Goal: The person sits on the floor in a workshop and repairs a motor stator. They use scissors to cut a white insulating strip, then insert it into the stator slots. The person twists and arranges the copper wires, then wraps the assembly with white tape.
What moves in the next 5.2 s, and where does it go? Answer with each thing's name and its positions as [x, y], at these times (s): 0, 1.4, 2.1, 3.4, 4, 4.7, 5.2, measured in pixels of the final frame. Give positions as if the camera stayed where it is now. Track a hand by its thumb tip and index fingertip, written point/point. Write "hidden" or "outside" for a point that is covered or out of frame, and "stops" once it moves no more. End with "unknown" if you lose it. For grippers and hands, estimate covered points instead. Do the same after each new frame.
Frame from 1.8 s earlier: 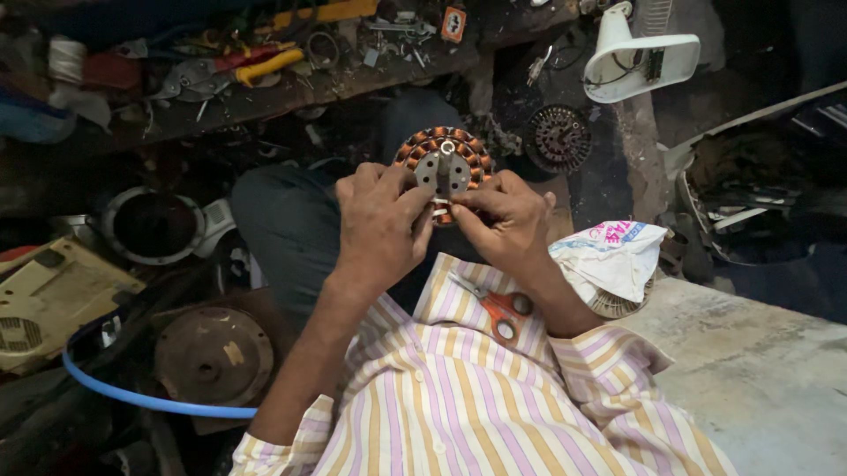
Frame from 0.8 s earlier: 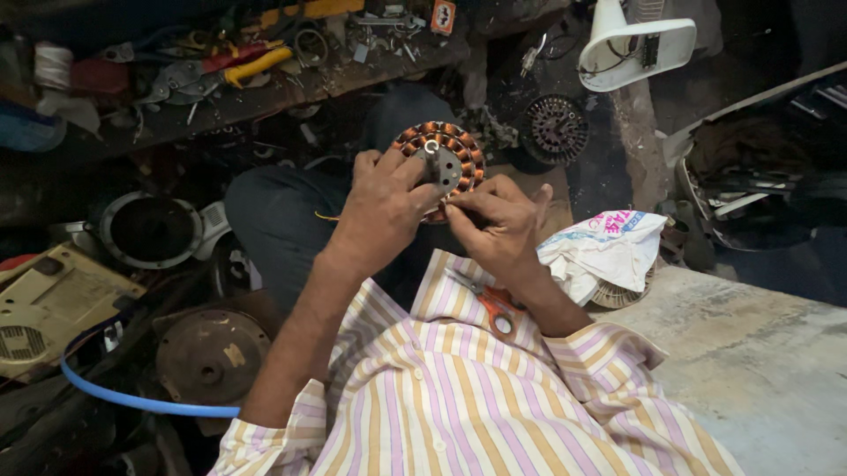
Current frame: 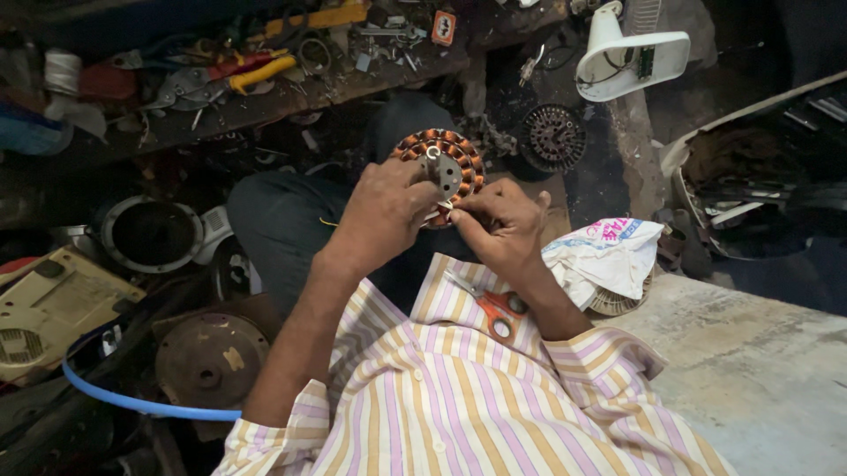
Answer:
copper-wound motor stator: [438, 173] [426, 189] [433, 182] [433, 181] [451, 180] [439, 188] [438, 188]
left hand: [426, 204]/[438, 190] [424, 171]/[425, 149] [434, 163]/[430, 142] [429, 173]/[424, 155] [446, 167]/[449, 142] [439, 248]/[446, 229] [380, 278]/[379, 263]
right hand: [458, 215]/[461, 205] [463, 198]/[463, 185] [510, 190]/[508, 161] [474, 238]/[474, 228] [450, 232]/[453, 221] [464, 237]/[468, 233] [466, 233]/[470, 232]

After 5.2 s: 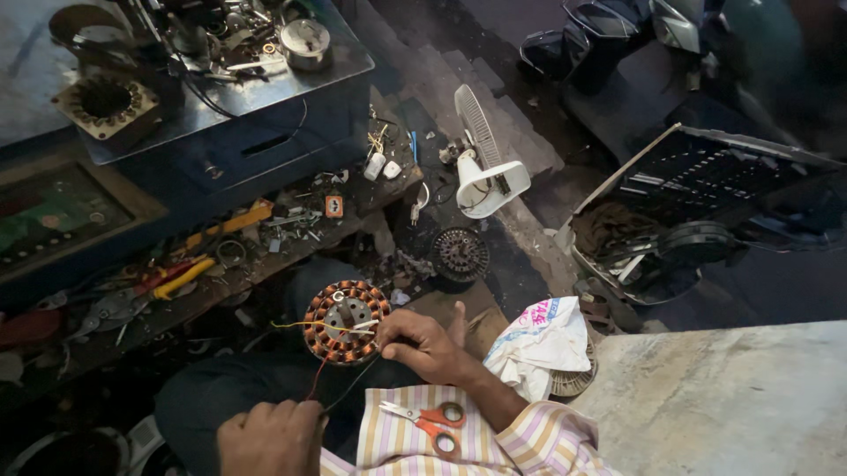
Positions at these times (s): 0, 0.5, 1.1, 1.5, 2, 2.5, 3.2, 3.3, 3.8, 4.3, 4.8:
short white insulating sleeve: hidden hidden hidden hidden hidden [409, 311] [407, 304] [405, 304] [402, 316] [403, 312] [415, 280]
left hand: [318, 427]/[313, 412] [310, 394]/[307, 387] [333, 340]/[328, 334] [328, 330]/[325, 320] [358, 340]/[365, 327] [386, 319]/[387, 312] [400, 313]/[396, 302] [398, 312]/[396, 302] [399, 315]/[398, 309] [398, 317]/[398, 309] [394, 324]/[397, 312]
right hand: [384, 352]/[388, 349] [386, 352]/[389, 347] [384, 354]/[386, 348] [384, 354]/[386, 348] [398, 330]/[392, 318] [414, 306]/[413, 290] [416, 298]/[421, 284] [414, 301]/[417, 286] [407, 317]/[408, 303] [413, 310]/[411, 295] [405, 287]/[402, 268]

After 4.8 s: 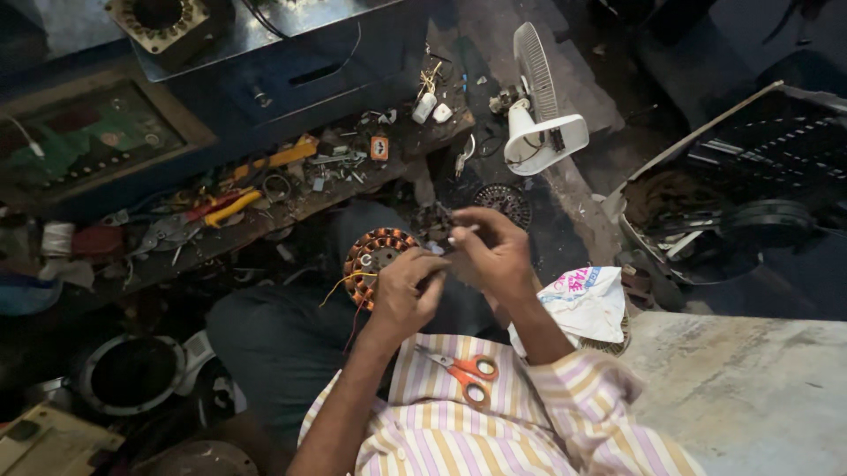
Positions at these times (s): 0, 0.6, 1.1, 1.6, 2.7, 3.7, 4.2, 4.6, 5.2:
copper-wound motor stator: [384, 268] [380, 280] [395, 263] [397, 256] [391, 252] [392, 253] [391, 254] [397, 253] [412, 260]
short white insulating sleeve: [463, 233] hidden hidden [439, 253] [437, 253] [442, 249] [442, 253] [434, 256] [429, 241]
left hand: [438, 275]/[442, 264] [443, 294]/[436, 272] [418, 270]/[423, 259] [424, 257]/[429, 245] [427, 258]/[422, 233] [415, 260]/[415, 229] [416, 263]/[420, 235] [424, 262]/[420, 228] [416, 254]/[416, 236]
right hand: [453, 239]/[451, 220] [379, 278]/[361, 265] [414, 240]/[403, 227] [448, 256]/[441, 245] [449, 254]/[445, 247] [449, 250]/[444, 244] [450, 253]/[446, 246] [441, 256]/[437, 247] [438, 260]/[441, 238]

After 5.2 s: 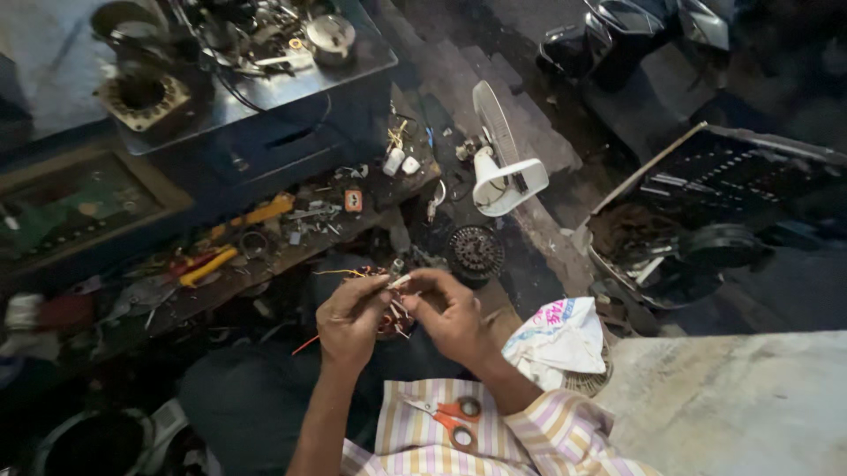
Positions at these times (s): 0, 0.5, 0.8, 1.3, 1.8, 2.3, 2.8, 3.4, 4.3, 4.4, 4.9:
copper-wound motor stator: [384, 301] [375, 304] [374, 305] [372, 303] [372, 306] [378, 302] [365, 297] [364, 298] [366, 298] [358, 300] [354, 307]
short white insulating sleeve: [398, 282] [421, 285] [418, 294] [413, 294] [397, 299] [382, 294] [349, 288] [349, 297] [348, 310] [339, 312] [335, 327]
left hand: [387, 296]/[385, 278] [395, 305]/[394, 284] [396, 303]/[398, 277] [399, 308]/[393, 277] [394, 304]/[392, 287] [378, 305]/[385, 295] [360, 296]/[364, 285] [348, 308]/[352, 291] [355, 318]/[354, 309] [345, 317]/[344, 306] [341, 331]/[337, 317]
right hand: [409, 300]/[410, 278] [417, 289]/[416, 281] [413, 296]/[412, 289] [414, 296]/[412, 292] [410, 291]/[404, 286] [402, 287]/[401, 260] [375, 329]/[379, 313] [370, 328]/[371, 316] [374, 330]/[376, 308] [378, 333]/[379, 309] [380, 332]/[376, 317]

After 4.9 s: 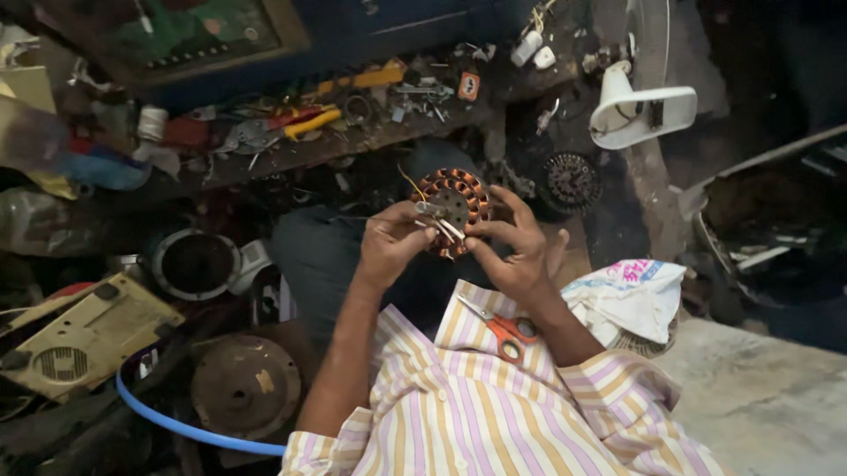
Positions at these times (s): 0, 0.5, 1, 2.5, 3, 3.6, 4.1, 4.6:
copper-wound motor stator: [450, 212] [414, 233] [389, 286] [387, 275] stops
short white insulating sleeve: [425, 226] [399, 240] [358, 296] [368, 300] [381, 305] stops
left hand: [430, 232]/[430, 217] [406, 248]/[406, 241] [366, 301]/[363, 292] [375, 304]/[374, 296] [368, 321]/[367, 311] [382, 312]/[380, 300] stops
right hand: [470, 245]/[471, 229] [444, 231]/[441, 219] [405, 284]/[403, 267] [401, 317]/[397, 302] [402, 313]/[400, 303] [403, 310]/[401, 299] [403, 307]/[398, 298] [405, 302]/[399, 298]

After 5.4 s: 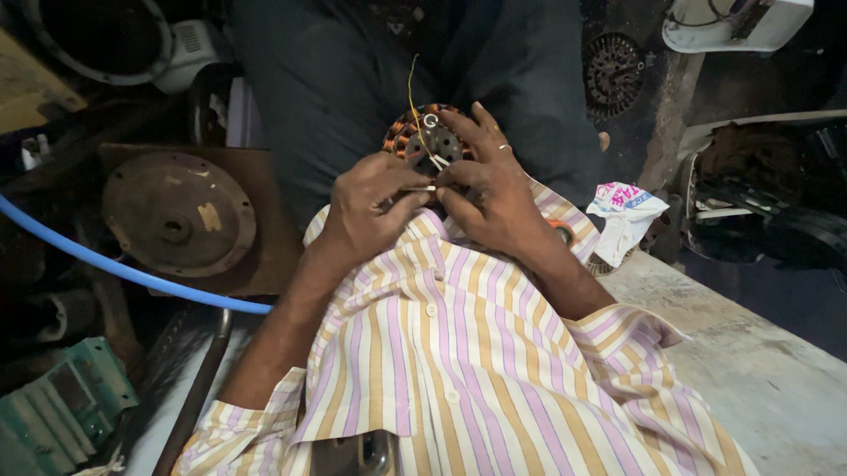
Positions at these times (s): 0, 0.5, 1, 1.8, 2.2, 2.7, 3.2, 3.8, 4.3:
copper-wound motor stator: [429, 149] [429, 152] [429, 153] [431, 155] [430, 155] [431, 155] [433, 159] [418, 178] [493, 48]
short white insulating sleeve: [422, 189] [427, 191] [426, 188] [424, 190] [424, 192] [424, 195] [424, 198] [415, 205] [484, 110]
left hand: [419, 190]/[421, 179] [419, 196]/[425, 184] [412, 193]/[422, 181] [414, 191]/[421, 179] [424, 194]/[431, 186] [428, 197]/[432, 188] [395, 199]/[403, 167] [370, 173]/[366, 147] [417, 253]/[418, 230]
right hand: [443, 195]/[440, 183] [442, 196]/[441, 187] [441, 200]/[442, 188] [443, 201]/[440, 190] [444, 198]/[442, 186] [448, 197]/[445, 189] [454, 193]/[445, 174] [409, 156]/[406, 135] [562, 17]/outside

